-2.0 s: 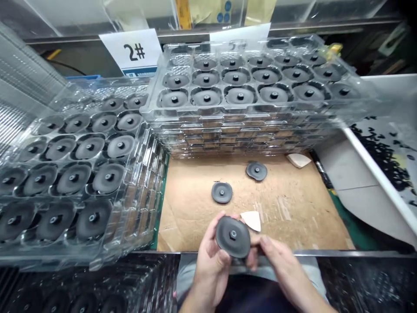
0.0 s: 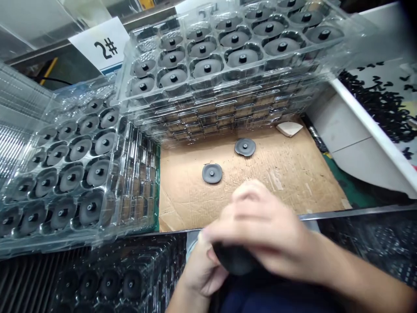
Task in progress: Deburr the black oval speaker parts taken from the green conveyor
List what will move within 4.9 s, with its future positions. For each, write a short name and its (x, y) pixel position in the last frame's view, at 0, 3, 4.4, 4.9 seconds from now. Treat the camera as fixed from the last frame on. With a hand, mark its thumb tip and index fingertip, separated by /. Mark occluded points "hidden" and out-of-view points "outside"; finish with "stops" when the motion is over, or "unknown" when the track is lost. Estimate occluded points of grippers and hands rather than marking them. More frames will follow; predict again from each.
black oval speaker part: (235, 255) (215, 232) hidden (229, 233)
white triangular deburring pad: hidden (231, 195) hidden (247, 205)
left hand: (240, 246)/(235, 222) (214, 252)/(210, 205) unknown
right hand: (234, 231)/(212, 234) (234, 197)/(218, 197) (238, 210)/(217, 217) (253, 215)/(232, 207)

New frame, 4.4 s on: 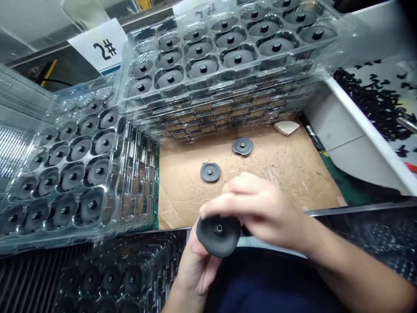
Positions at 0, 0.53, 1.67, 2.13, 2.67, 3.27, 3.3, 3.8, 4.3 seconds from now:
black oval speaker part: hidden (222, 228) (204, 218) (215, 224) (229, 230) (214, 220) (215, 221) (232, 215) (217, 229)
white triangular deburring pad: hidden (238, 201) (214, 238) (221, 217) (227, 197) (257, 182) stops
right hand: (230, 205)/(210, 213) (245, 210)/(226, 203) (208, 236)/(191, 236) (230, 229)/(211, 222) (232, 199)/(214, 197) (257, 195)/(245, 192) (256, 195)/(244, 193) (253, 217)/(239, 206) (231, 227)/(232, 232)

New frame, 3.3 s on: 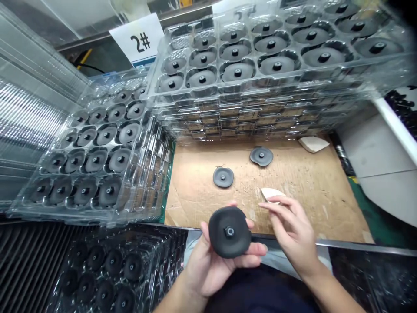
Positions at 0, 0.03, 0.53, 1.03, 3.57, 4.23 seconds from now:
black oval speaker part: (229, 232) (231, 233) (245, 228) (228, 240) hidden hidden
left hand: (206, 219)/(235, 205) (213, 227)/(232, 203) (258, 255)/(223, 199) (212, 230)/(215, 248) (196, 203)/(203, 199) (227, 234)/(245, 223)
right hand: (273, 211)/(260, 206) (272, 211)/(259, 207) (267, 235)/(254, 221) (245, 242)/(242, 246) unknown

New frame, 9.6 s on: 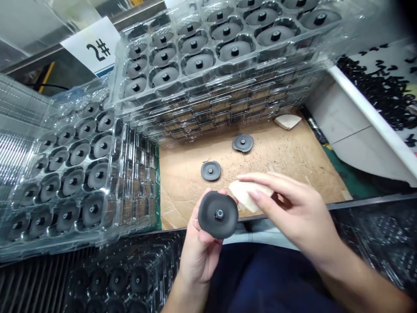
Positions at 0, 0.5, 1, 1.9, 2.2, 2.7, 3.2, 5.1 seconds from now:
black oval speaker part: (218, 215) (202, 222) (211, 238) (225, 236) (223, 223) (213, 218) (215, 216) hidden
white triangular deburring pad: (246, 194) (233, 197) (219, 199) (231, 235) (236, 250) (228, 230) (246, 202) (221, 201)
left hand: (209, 232)/(212, 193) (195, 249)/(206, 205) (185, 257)/(208, 207) (216, 243)/(227, 204) (219, 237)/(214, 199) (215, 225)/(205, 193) (221, 227)/(204, 193) unknown
right hand: (242, 197)/(229, 189) (207, 248)/(188, 244) (229, 204)/(209, 205) (245, 232)/(221, 224) (248, 241)/(227, 238) (231, 224)/(212, 225) (249, 217)/(231, 207) (229, 206)/(213, 203)

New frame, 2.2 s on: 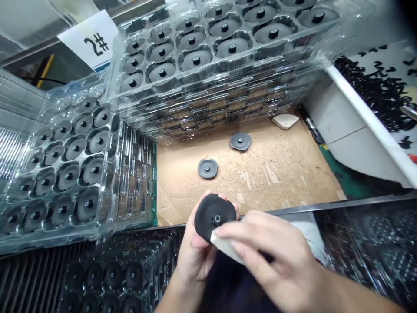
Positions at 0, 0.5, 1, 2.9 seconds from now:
black oval speaker part: (216, 219) (207, 214) (209, 212) hidden
white triangular deburring pad: (227, 245) (221, 226) (238, 198) (215, 198)
left hand: (211, 233)/(208, 196) (208, 221)/(201, 190) (214, 223)/(199, 190) unknown
right hand: (239, 236)/(219, 233) (224, 220)/(205, 220) (241, 213)/(223, 203) (223, 202)/(207, 200)

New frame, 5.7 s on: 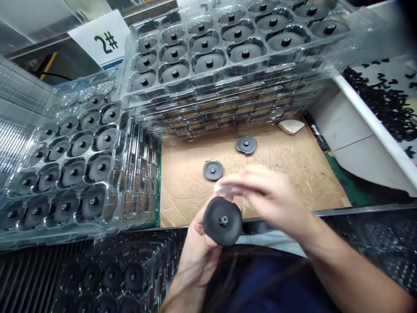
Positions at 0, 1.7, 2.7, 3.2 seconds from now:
black oval speaker part: (223, 221) hidden (205, 224) (208, 257)
white triangular deburring pad: (226, 190) hidden (241, 181) (241, 181)
right hand: (234, 193)/(218, 195) (223, 217)/(202, 217) (242, 205)/(235, 199) (214, 264)/(205, 249)

